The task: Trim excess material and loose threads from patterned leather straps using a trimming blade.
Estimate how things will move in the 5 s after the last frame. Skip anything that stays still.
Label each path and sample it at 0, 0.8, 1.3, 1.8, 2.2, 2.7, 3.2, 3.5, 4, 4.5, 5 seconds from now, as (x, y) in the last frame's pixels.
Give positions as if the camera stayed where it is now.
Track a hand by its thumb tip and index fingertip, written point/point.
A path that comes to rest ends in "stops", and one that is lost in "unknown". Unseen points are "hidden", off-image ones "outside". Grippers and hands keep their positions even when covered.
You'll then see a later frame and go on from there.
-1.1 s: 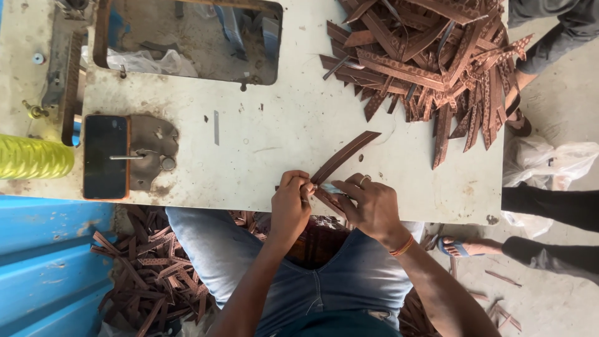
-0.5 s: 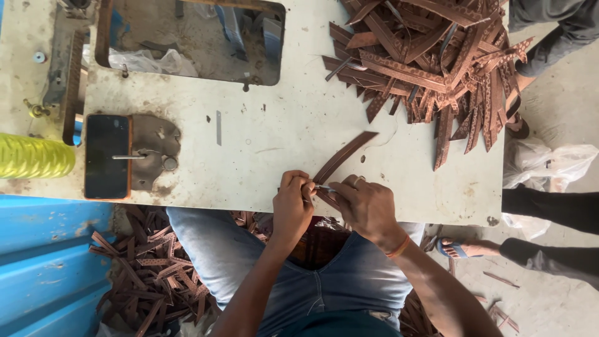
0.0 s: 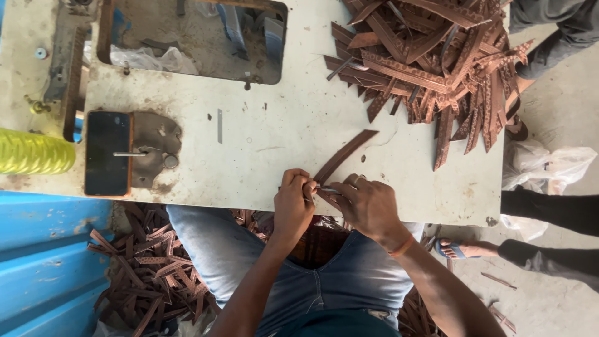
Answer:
small metal thread snips: (329, 190) (353, 194) (332, 188) (332, 187) (346, 185) (343, 191) (322, 187) (333, 189) (328, 197) (416, 101) (375, 149)
brown V-shaped leather strap: (327, 172) (328, 173) (326, 171) (325, 172) (323, 170) (320, 172) (316, 171) (320, 170) (311, 171) hidden hidden
brown V-shaped leather strap: (441, 84) (441, 84) (441, 84) (441, 84) (441, 84) (441, 84) (441, 84) (441, 84) (441, 84) (449, 90) (330, 180)
left hand: (309, 183)/(310, 187) (307, 184)/(306, 188) (309, 185)/(307, 187) (308, 184)/(306, 187) (305, 184)/(304, 186) (300, 185)/(299, 186) (300, 184)/(299, 186) (301, 185)/(301, 186) (306, 235)/(302, 235) (301, 221)/(291, 220) (327, 225)/(321, 223)
right hand: (335, 195)/(332, 186) (339, 194)/(348, 175) (333, 192)/(333, 181) (333, 193)/(335, 183) (334, 190)/(340, 174) (337, 191)/(340, 175) (328, 189)/(328, 184) (329, 195)/(334, 177) (317, 198)/(313, 183) (406, 87)/(420, 80) (363, 139)/(364, 135)

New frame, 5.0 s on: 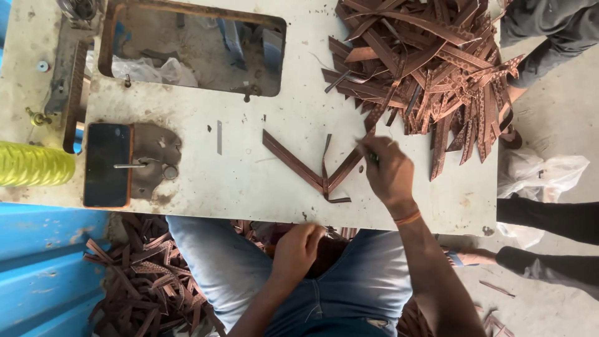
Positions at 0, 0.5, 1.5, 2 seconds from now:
small metal thread snips: (372, 156) (350, 181) (341, 197) (338, 194)
left hand: (325, 232)/(320, 230) (312, 197)/(316, 180) (320, 186)/(318, 187) (319, 186)/(318, 186)
right hand: (360, 146)/(361, 142) (342, 184)/(343, 159) (343, 198)/(345, 189) (337, 199)/(342, 185)

